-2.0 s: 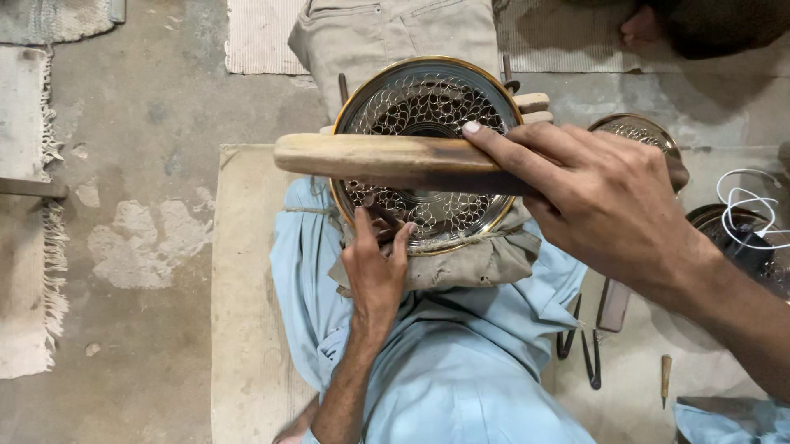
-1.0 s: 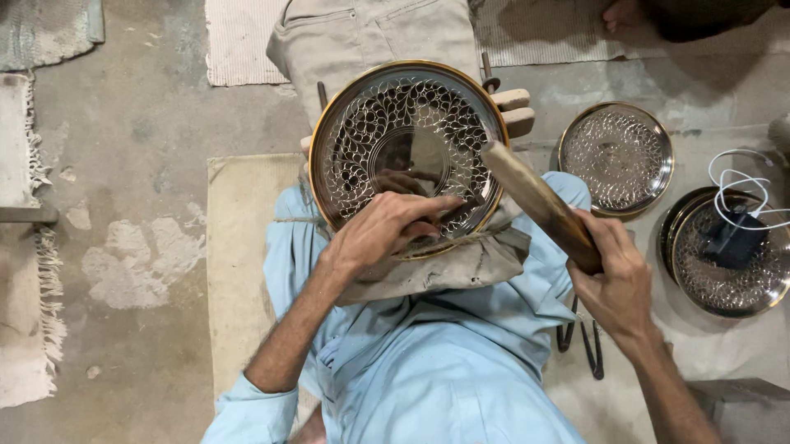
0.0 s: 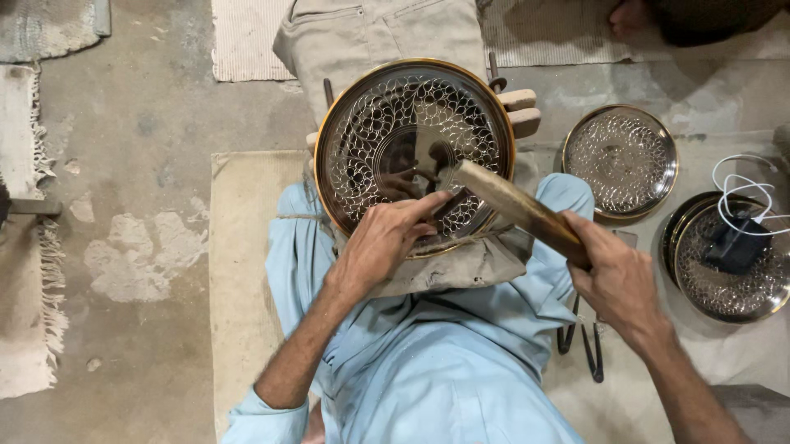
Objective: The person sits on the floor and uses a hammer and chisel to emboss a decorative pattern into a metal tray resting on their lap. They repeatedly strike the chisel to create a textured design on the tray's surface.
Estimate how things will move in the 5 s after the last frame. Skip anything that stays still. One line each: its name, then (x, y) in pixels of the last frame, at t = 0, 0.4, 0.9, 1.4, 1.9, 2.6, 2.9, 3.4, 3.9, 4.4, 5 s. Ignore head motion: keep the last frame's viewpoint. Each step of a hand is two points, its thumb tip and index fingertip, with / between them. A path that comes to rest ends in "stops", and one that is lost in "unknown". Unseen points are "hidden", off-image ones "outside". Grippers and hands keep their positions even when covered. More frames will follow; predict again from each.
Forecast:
wooden mallet stick: (531, 216) (529, 188) (472, 127) (475, 131) (556, 170) (588, 287) (552, 287) (562, 305) (526, 310) (544, 311) (598, 281)
small dark metal chisel: (444, 207) (412, 202) (392, 212) (412, 205) (443, 209) (469, 241) (465, 237) (468, 248) (461, 252) (464, 252) (461, 216)
left hand: (427, 226)/(447, 187) (419, 221)/(406, 181) (413, 222)/(383, 196) (418, 224)/(407, 189) (433, 230)/(446, 190) (441, 262)/(476, 229) (438, 251)/(477, 223) (440, 267)/(477, 236) (432, 260)/(480, 238) (436, 257)/(476, 241) (438, 239)/(473, 203)
right hand: (571, 261)/(566, 217) (581, 228)/(569, 178) (546, 171)/(512, 105) (542, 170)/(514, 107) (560, 227)/(571, 169) (545, 318)/(569, 300) (524, 332)/(557, 298) (524, 330)/(561, 303) (521, 347)/(543, 312) (529, 340)/(562, 314) (550, 323)/(581, 291)

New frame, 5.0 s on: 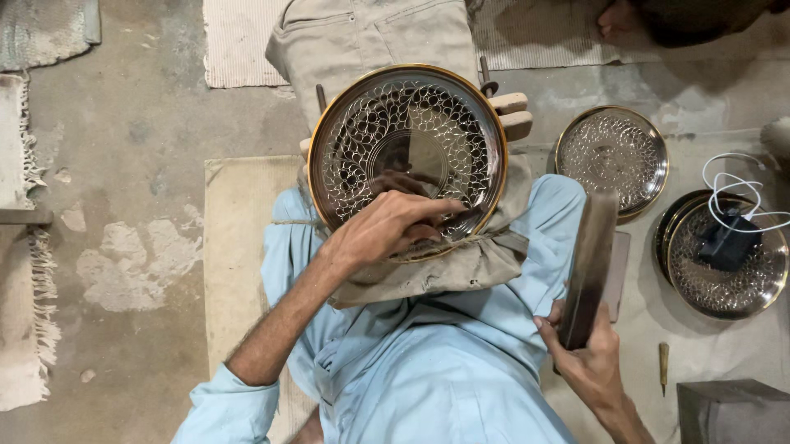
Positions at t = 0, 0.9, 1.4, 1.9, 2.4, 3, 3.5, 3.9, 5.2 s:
wooden mallet stick: (588, 277) (538, 239) (515, 193) (503, 164) (513, 159) (483, 128) (534, 195) (557, 238) (533, 290)
small dark metal chisel: (452, 216) (439, 213) (421, 203) (388, 211) (386, 215) (407, 202) (442, 208) (448, 219) (453, 234)
left hand: (429, 239)/(463, 203) (421, 231)/(452, 193) (416, 222)/(417, 182) (408, 222)/(382, 193) (409, 223)/(382, 199) (413, 221)/(401, 187) (429, 231)/(441, 192) (429, 239)/(455, 202) (424, 254)/(462, 220)
right hand: (542, 321)/(571, 288) (567, 281)/(573, 245) (569, 235)/(550, 181) (562, 205)/(539, 145) (544, 153)/(478, 126) (551, 186)/(525, 112) (571, 244)/(573, 179) (568, 282)/(583, 225) (545, 337)/(558, 295)

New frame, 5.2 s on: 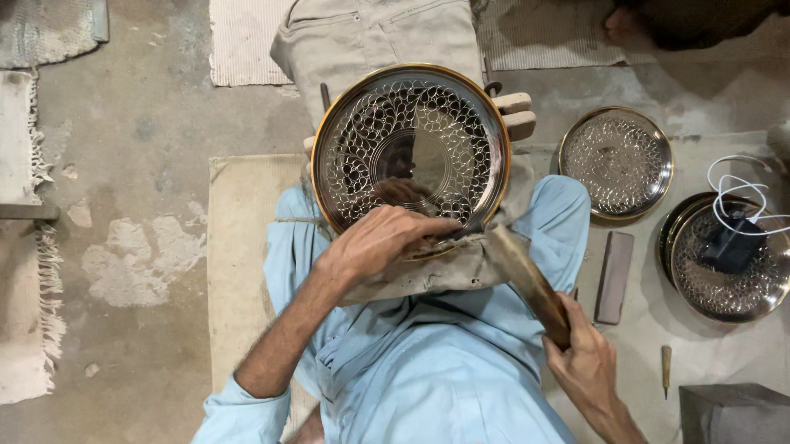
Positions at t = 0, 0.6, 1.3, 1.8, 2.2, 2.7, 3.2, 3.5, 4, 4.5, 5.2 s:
wooden mallet stick: (533, 291) (576, 247) (537, 205) (507, 170) (511, 149) (506, 155) (500, 170) (524, 145) (515, 168) (550, 186) (542, 229)
small dark metal chisel: (452, 233) (463, 218) (438, 206) (416, 199) (397, 204) (395, 204) (412, 201) (424, 202) (430, 205) (443, 209) (449, 222)
left hand: (422, 253)/(460, 220) (436, 234)/(466, 205) (422, 224)/(440, 186) (413, 219)/(408, 182) (409, 221)/(390, 189) (411, 219)/(386, 188) (416, 221)/(406, 185) (420, 222)/(417, 184) (425, 224)/(426, 185) (433, 231)/(445, 193) (421, 241)/(457, 205)
right hand: (545, 338)/(558, 295) (568, 296)/(598, 251) (580, 248)/(571, 198) (570, 193)/(532, 152) (562, 176)/(524, 116) (543, 159)/(491, 126) (559, 188)/(524, 151) (569, 197)/(558, 133) (573, 201)/(558, 163) (563, 228)/(575, 199) (567, 271)/(568, 236)

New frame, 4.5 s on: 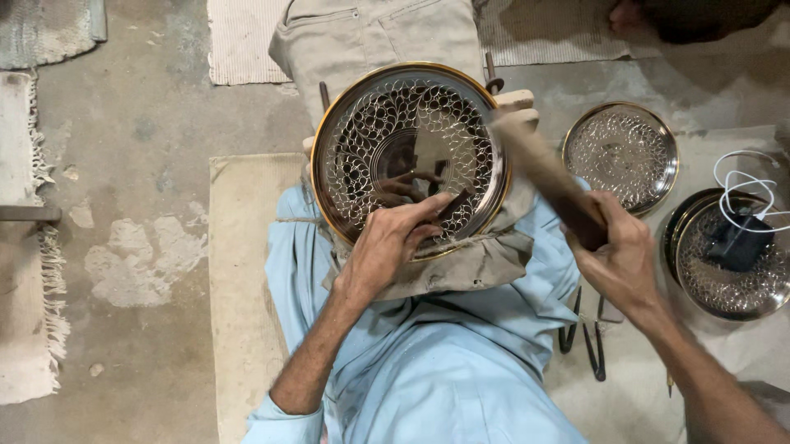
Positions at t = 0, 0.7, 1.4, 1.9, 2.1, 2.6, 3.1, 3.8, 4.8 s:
wooden mallet stick: (555, 185) (548, 228) (539, 251) (571, 241) (588, 256) (610, 251) (615, 207) (535, 165) (482, 155)
small dark metal chisel: (447, 208) (454, 221) (452, 227) (465, 219) (466, 227) (468, 222) (453, 208) (411, 200) (386, 211)
left hand: (437, 231)/(449, 192) (426, 241)/(462, 204) (419, 238)/(458, 205) (439, 235)/(472, 207) (437, 235)/(474, 213) (440, 233)/(477, 209) (424, 228)/(457, 190) (412, 217)/(401, 182) (407, 216)/(380, 196)
right hand: (569, 228)/(582, 198) (573, 270)/(573, 235) (567, 297)/(570, 263) (563, 288)/(586, 252) (560, 292)/(586, 256) (566, 286)/(585, 262) (570, 259)/(593, 227) (582, 176)/(531, 142) (531, 156)/(477, 123)

